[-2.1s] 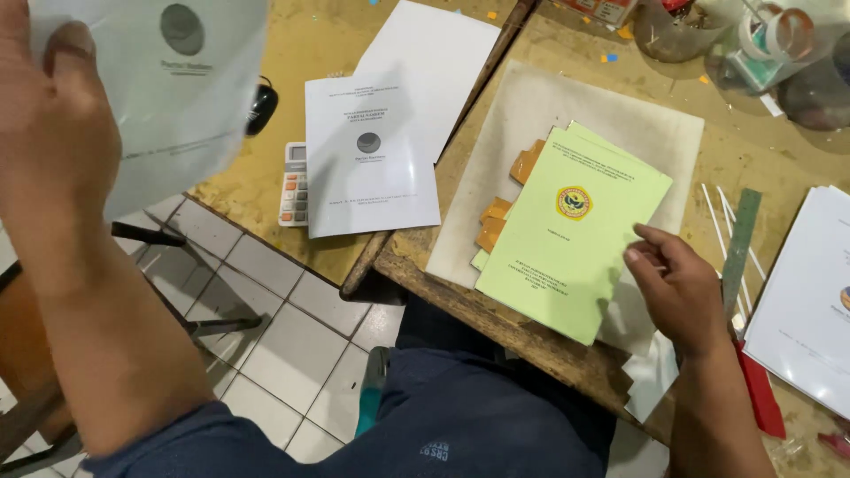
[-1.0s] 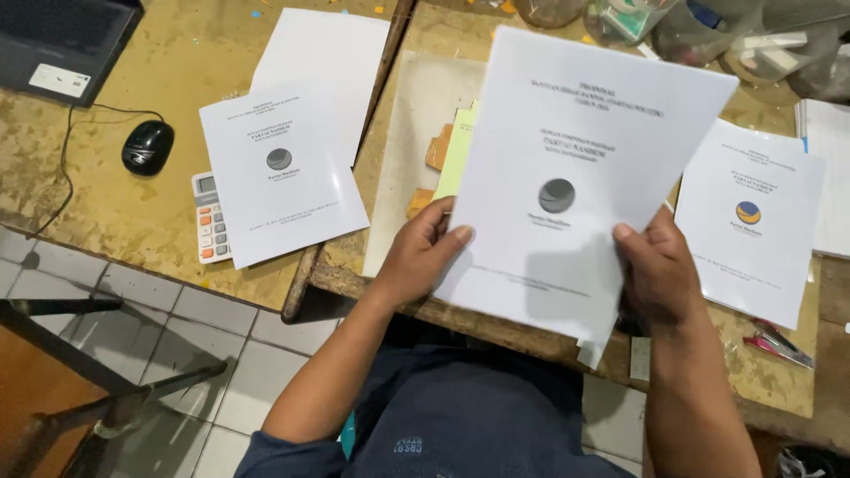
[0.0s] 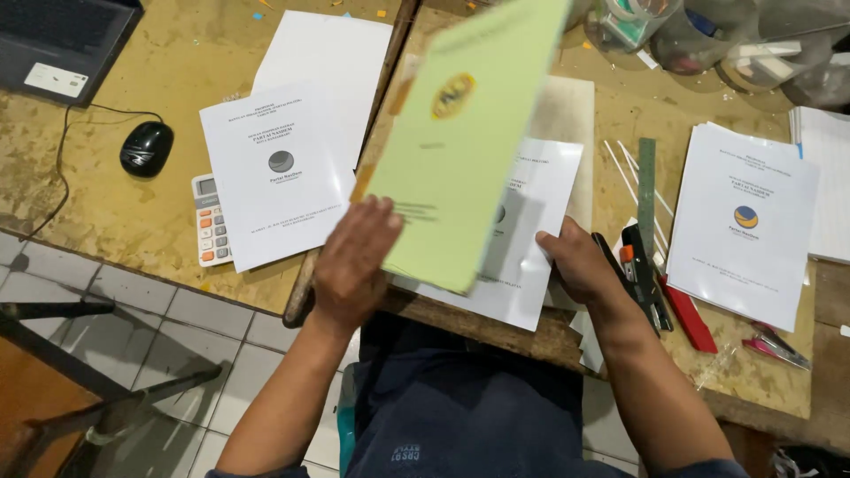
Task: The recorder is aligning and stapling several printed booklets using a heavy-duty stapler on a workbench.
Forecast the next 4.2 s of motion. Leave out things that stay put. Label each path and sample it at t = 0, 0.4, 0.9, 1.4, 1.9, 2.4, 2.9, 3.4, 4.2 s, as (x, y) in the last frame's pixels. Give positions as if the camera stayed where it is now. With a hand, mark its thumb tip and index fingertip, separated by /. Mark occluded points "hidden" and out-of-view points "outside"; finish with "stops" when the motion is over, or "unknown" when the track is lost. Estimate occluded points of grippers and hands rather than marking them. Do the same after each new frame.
white booklet with grey logo: (518, 239) (436, 167) (436, 167) (433, 243) (421, 194) (428, 192) (417, 207) (480, 179) (462, 235)
green booklet bundle with brown tape tabs: (458, 146) (499, 210) (488, 225) (515, 210) (572, 219) (578, 211) (653, 214) (518, 195) (500, 237)
left hand: (391, 239)/(403, 216) (444, 280)/(463, 262) (439, 226)/(417, 191) (458, 206)/(425, 178) (474, 227)/(459, 191) (478, 228)/(460, 187) (591, 191)/(589, 176) (400, 203)/(395, 173) (416, 234)/(399, 222)
right hand: (542, 233)/(541, 217) (574, 246)/(569, 224) (538, 318)/(550, 288) (560, 267)/(563, 240) (584, 255)/(585, 238) (591, 243)/(597, 219) (596, 250)/(592, 228) (625, 231)/(639, 198) (583, 242)/(599, 222)

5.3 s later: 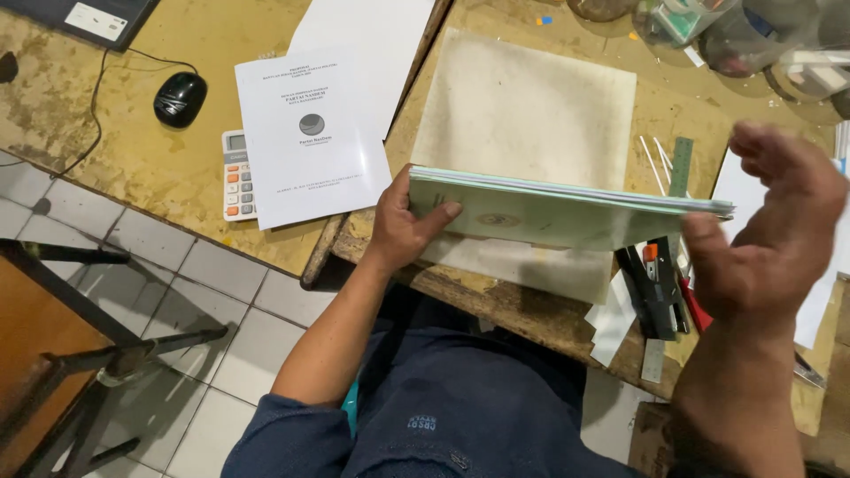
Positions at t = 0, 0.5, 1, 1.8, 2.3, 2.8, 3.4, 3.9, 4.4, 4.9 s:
white booklet with grey logo: (564, 187) (489, 175) (454, 108) (509, 136) (512, 135) (505, 135) (509, 130) (502, 128) (509, 143) (482, 172)
green booklet bundle with brown tape tabs: (551, 216) (511, 212) (609, 156) (610, 182) (548, 204) (535, 207) (542, 203) (618, 172) (508, 185) (507, 205)
left hand: (455, 211)/(447, 181) (461, 207)/(448, 182) (475, 179)/(477, 160) (499, 195)/(497, 171) (500, 184)/(495, 141) (504, 147)/(507, 127) (508, 148)/(504, 99) (518, 162)/(512, 145) (401, 215)/(390, 184) (410, 233)/(405, 218)
right hand: (678, 214)/(748, 140) (544, 200)/(537, 179) (689, 190)/(702, 171) (725, 155)/(821, 48) (551, 162)/(524, 82) (557, 168)/(521, 111) (553, 161)/(522, 108) (632, 208)/(666, 165) (571, 189)/(573, 170) (541, 198)/(550, 194)

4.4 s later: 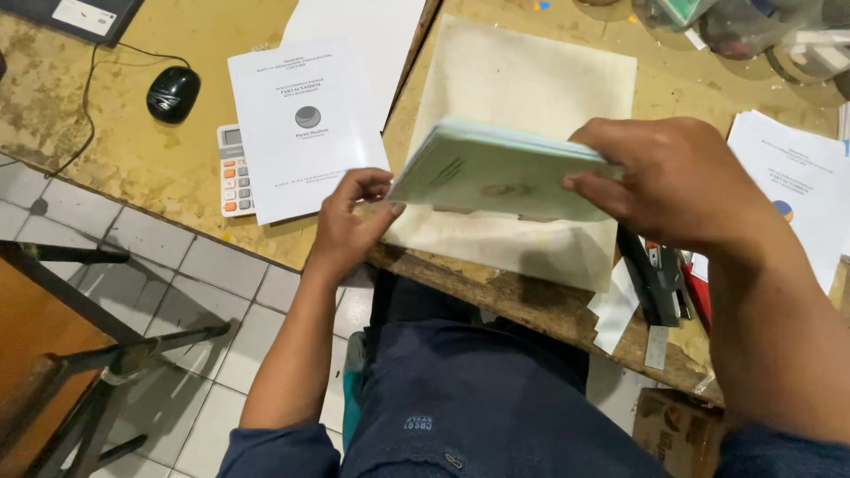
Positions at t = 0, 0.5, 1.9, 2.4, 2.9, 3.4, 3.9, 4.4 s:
white booklet with grey logo: (511, 133) (483, 164) (510, 136) (523, 158) (589, 153) (592, 175) (514, 137) (568, 167)
green booklet bundle with brown tape tabs: (511, 177) (509, 197) (631, 179) (629, 194) (629, 214) (568, 248) (501, 218) (530, 237)
black and orange heavy-duty stapler: (653, 278) (653, 278) (653, 278) (653, 278) (653, 278) (653, 278) (653, 278) (834, 281)
left hand: (400, 210)/(389, 178) (409, 228)/(404, 212) (510, 212)/(513, 174) (512, 220)/(513, 201) (422, 211)/(428, 140) (466, 237)/(469, 220) (409, 219)/(406, 212) (445, 240)/(443, 234)
right hand: (577, 180)/(578, 160) (545, 190)/(554, 185) (637, 221)/(648, 196) (731, 181)/(757, 136) (803, 197)/(818, 146) (672, 244)/(678, 226) (701, 253)/(730, 231) (744, 256)/(769, 229)

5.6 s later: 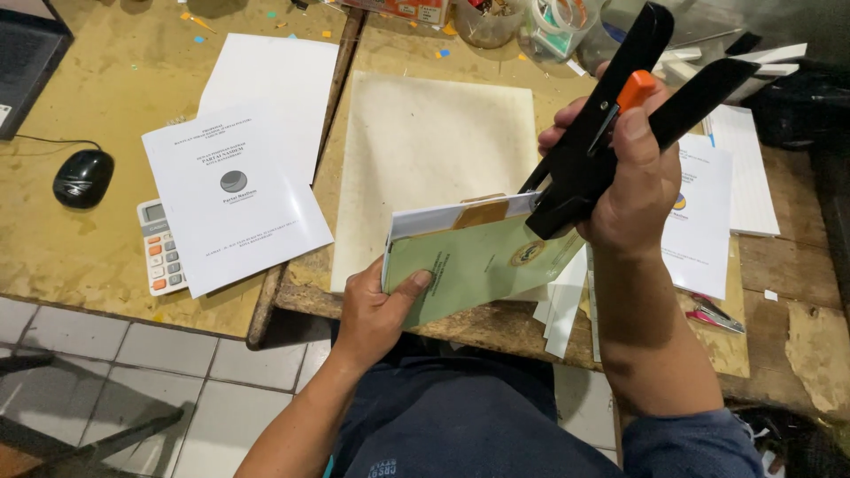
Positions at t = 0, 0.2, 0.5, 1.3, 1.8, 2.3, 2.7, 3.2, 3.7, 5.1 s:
white booklet with grey logo: (438, 216) (438, 217) (438, 217) (439, 225) (512, 226) (509, 226) (507, 227) (507, 228) (539, 185) (500, 201)
green booklet bundle with brown tape tabs: (478, 263) (478, 264) (478, 264) (480, 265) (483, 278) (480, 280) (479, 281) (478, 282) (503, 243) (512, 254)
black and orange heavy-duty stapler: (614, 133) (618, 136) (622, 138) hidden hidden outside outside (849, 123) (829, 124) hidden
left hand: (424, 277)/(425, 274) (424, 277)/(424, 278) (425, 278)/(423, 282) (420, 283)/(421, 281) (398, 296)/(397, 294) (396, 296)/(394, 295) (396, 296)/(394, 294) (395, 298)/(393, 295) (436, 262)/(437, 262) (488, 256)/(485, 255)
right hand: (642, 112)/(611, 72) (635, 113)/(610, 73) (633, 114)/(611, 76) (695, 112)/(662, 64) (797, 113)/(760, 70) (770, 116)/(741, 80) (758, 116)/(731, 81) (748, 114)/(726, 82) (842, 91)/outside (681, 118)/(644, 14)

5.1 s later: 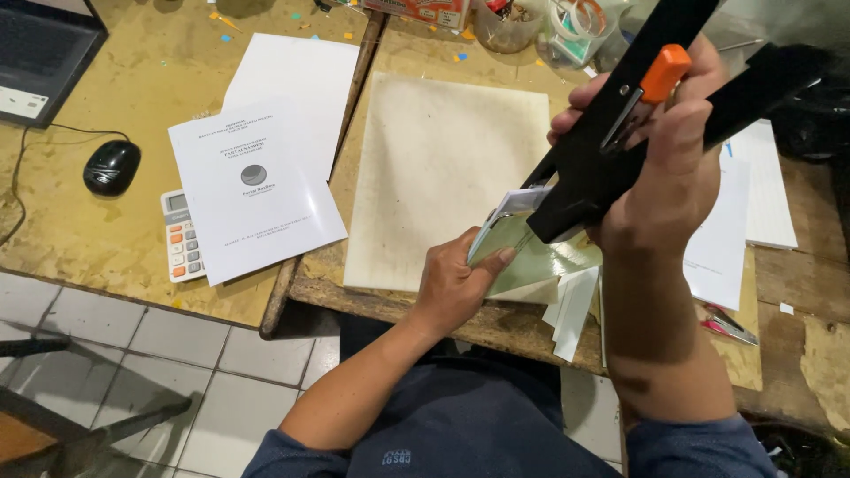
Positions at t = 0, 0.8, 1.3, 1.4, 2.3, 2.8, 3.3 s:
white booklet with grey logo: (521, 200) (519, 204) (520, 207) (506, 203) (393, 184) (412, 210) (411, 256)
green booklet bundle with brown tape tabs: (531, 252) (530, 257) (528, 262) (542, 258) (443, 237) (471, 249) (474, 278)
black and orange heavy-duty stapler: (631, 126) (612, 133) (621, 142) (643, 112) hidden hidden (800, 331)
left hand: (508, 253)/(504, 253) (509, 253)/(503, 257) (507, 257)/(506, 253) (507, 256)/(507, 249) (371, 269)/(379, 268) (422, 294)/(427, 285) (411, 272)/(406, 273)
right hand: (706, 114)/(671, 21) (681, 112)/(658, 30) (642, 97)/(628, 76) (625, 91)/(613, 76) unknown

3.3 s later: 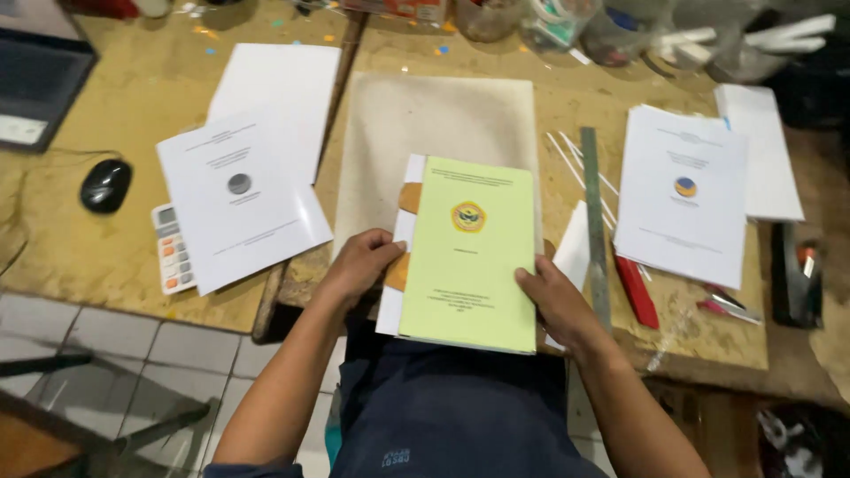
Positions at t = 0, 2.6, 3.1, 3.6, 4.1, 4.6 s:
white booklet with grey logo: (402, 236) (443, 291) (407, 211) (368, 182) stops
left hand: (403, 252)/(400, 253) (366, 337)/(351, 343) (324, 229)/(318, 219) (258, 280)/(262, 267) (129, 276)/(142, 266) outside

